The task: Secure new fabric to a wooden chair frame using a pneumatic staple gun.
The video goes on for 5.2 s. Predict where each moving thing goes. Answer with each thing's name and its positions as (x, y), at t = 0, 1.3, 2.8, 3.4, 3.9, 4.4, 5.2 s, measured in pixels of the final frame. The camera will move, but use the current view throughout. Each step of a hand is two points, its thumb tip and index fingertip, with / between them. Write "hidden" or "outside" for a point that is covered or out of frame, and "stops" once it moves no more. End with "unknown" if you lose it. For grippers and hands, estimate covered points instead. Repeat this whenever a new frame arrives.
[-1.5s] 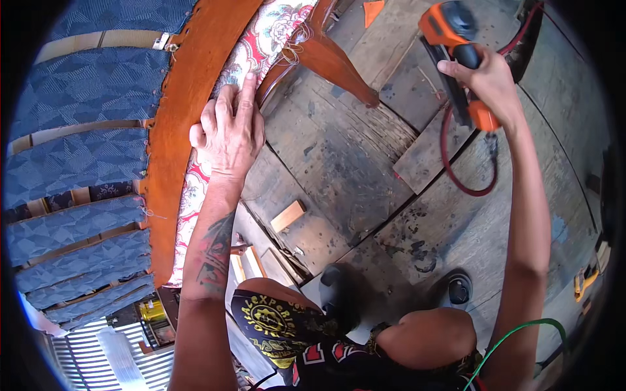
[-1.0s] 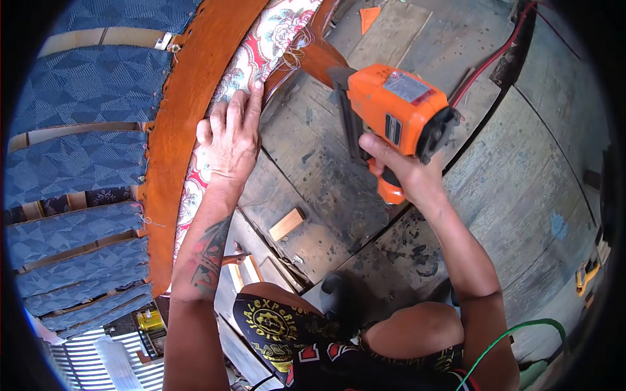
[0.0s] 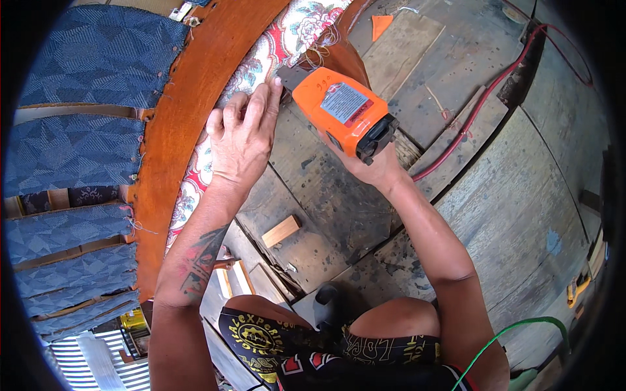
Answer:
orange pneumatic staple gun: (338, 109) (321, 120) (315, 141) (312, 139) (311, 140) (325, 146) (304, 153)
left hand: (256, 123)/(274, 84) (244, 137)/(261, 99) (243, 146)/(254, 114) (247, 146)/(253, 114) (242, 147)/(255, 114) (237, 155)/(248, 125) (238, 156)/(248, 128)
right hand: (329, 147)/(334, 133) (324, 158)/(328, 135) (321, 176)/(318, 138) (322, 163)/(320, 140) (318, 168)/(309, 126) (330, 178)/(329, 151) (310, 182)/(305, 148)

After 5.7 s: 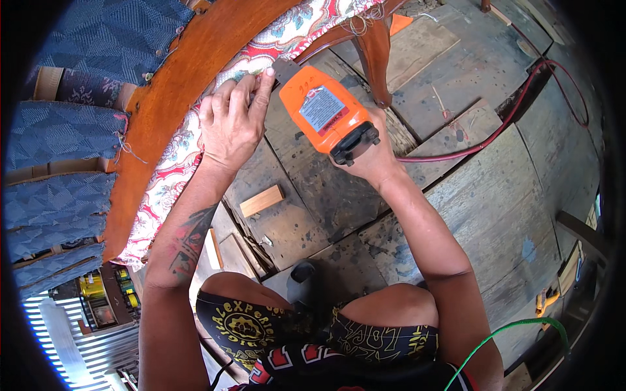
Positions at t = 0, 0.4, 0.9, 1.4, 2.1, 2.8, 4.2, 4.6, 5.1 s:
orange pneumatic staple gun: (322, 109) (354, 118) (316, 114) (307, 121) (326, 142) (317, 133) (318, 131) (346, 154) (341, 156)
left hand: (249, 103)/(268, 73) (240, 112)/(260, 81) (237, 114)/(259, 84) (243, 112)/(258, 86) (230, 120)/(248, 94) (241, 129)/(251, 100) (244, 133)/(251, 107) (248, 115)/(245, 93) (238, 88)/(232, 88)
right hand: (318, 141)/(321, 101) (338, 154)/(341, 131) (311, 152)/(317, 133) (301, 157)/(306, 130) (315, 173)/(323, 156) (307, 166)/(312, 150) (310, 172)/(319, 143) (333, 188)/(336, 173) (333, 192)/(343, 165)

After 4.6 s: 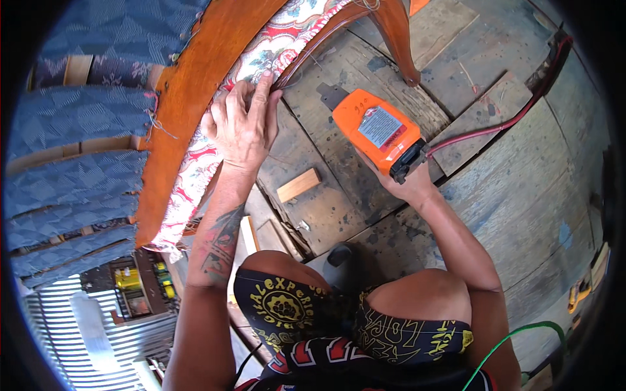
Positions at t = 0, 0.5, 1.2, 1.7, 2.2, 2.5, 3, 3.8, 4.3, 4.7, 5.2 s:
orange pneumatic staple gun: (377, 129) (365, 129) (344, 144) (345, 134) (326, 126) (319, 127) (318, 126) (317, 134) (301, 132) (348, 128) (352, 138)
left hand: (276, 95)/(270, 72) (263, 69)/(257, 69) (260, 112)/(248, 86) (275, 121)/(258, 96) (273, 120)/(264, 93) (278, 120)/(264, 95) (280, 120)/(264, 95) (268, 130)/(258, 105) (272, 130)/(259, 108) (254, 133)/(242, 115) (227, 125)/(224, 118)
right hand: (366, 164)/(368, 148) (365, 166)/(374, 137) (348, 172)/(352, 136) (336, 164)/(337, 133) (323, 151)/(323, 124) (319, 152)/(315, 112) (317, 153)/(317, 124) (317, 163)/(316, 139) (303, 165)/(298, 126) (342, 156)/(339, 140) (342, 176)/(345, 164)

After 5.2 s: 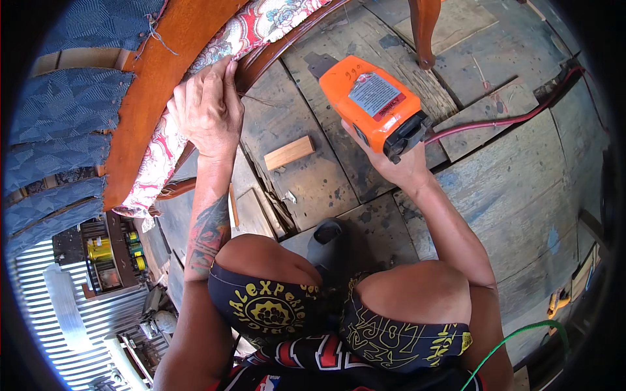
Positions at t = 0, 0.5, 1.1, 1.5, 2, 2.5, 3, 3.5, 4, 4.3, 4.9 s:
orange pneumatic staple gun: (371, 102) (353, 104) (354, 105) (363, 99) (374, 108) (359, 125) stops
left hand: (232, 67)/(231, 58) (238, 89)/(227, 69) (228, 121)/(221, 110) (203, 120)/(218, 119) (256, 284)/(248, 291) (276, 291)/(269, 296) (289, 238)/(283, 241) (271, 240)/(268, 236) (258, 231)/(256, 225) (210, 260)/(208, 253) (165, 150)/(175, 145)
right hand: (352, 142)/(358, 129) (335, 142)/(344, 119) (353, 130)/(361, 118) (359, 117)/(381, 103) (362, 124)/(377, 96) (381, 88)/(379, 68) (262, 57)/(254, 72) (240, 64)/(248, 66) (250, 63)/(249, 72) (254, 42)/(251, 57) (246, 52)/(250, 66)

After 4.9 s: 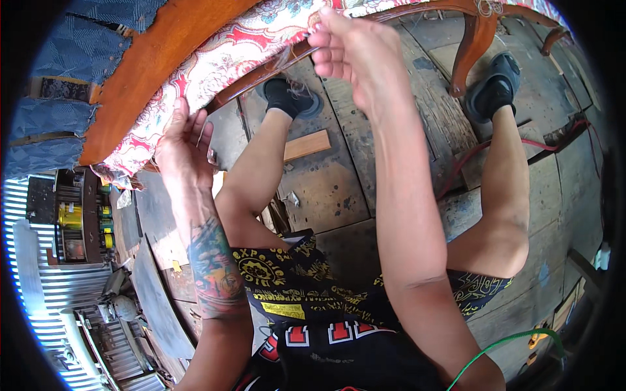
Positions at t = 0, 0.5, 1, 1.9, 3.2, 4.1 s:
orange pneumatic staple gun: (396, 131) (396, 131) (396, 131) (396, 131) (396, 131) (355, 117)
left hand: (176, 104)/(188, 103) (207, 88)/(216, 86) (239, 66)/(248, 73) (261, 57)/(276, 75) (262, 62)/(270, 78) (268, 61)/(278, 76)
right hand: (322, 15)/(316, 32) (283, 42)/(283, 52) (283, 48)/(288, 59) (287, 51)/(294, 59) (338, 74)/(353, 82) (348, 144)/(361, 112)

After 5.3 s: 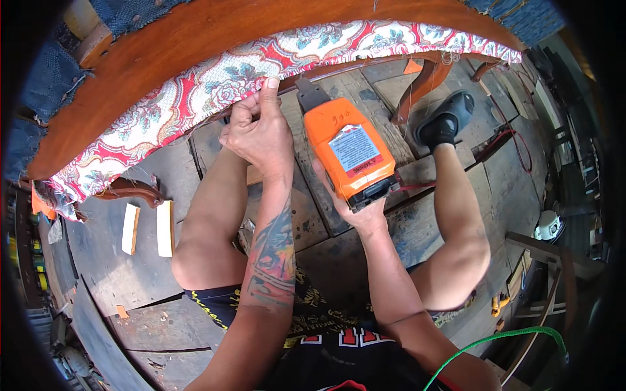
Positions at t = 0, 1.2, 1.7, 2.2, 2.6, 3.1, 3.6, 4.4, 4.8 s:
orange pneumatic staple gun: (349, 150) (314, 150) (313, 125) (292, 175) (320, 144) (315, 151) (314, 147) (310, 149) (305, 149)
red air hose: (491, 149) (491, 149) (491, 149) (491, 149) (491, 149) (451, 178) (499, 190) (497, 255) (497, 255)
left hand: (273, 82)/(269, 98) (262, 86)/(263, 101) (255, 80)/(252, 94) (264, 89)/(260, 106) (280, 198)/(300, 201) (296, 143)/(320, 153) (304, 138)/(320, 149) (262, 130)/(260, 101) (256, 86)/(279, 53)
right hand: (322, 168)/(325, 153) (293, 179)/(311, 138) (297, 134)/(308, 128) (270, 186)/(268, 174) (307, 150)/(308, 145) (470, 149)/(460, 145) (577, 175)/(570, 171) (291, 165)/(313, 149) (279, 159)/(311, 132)

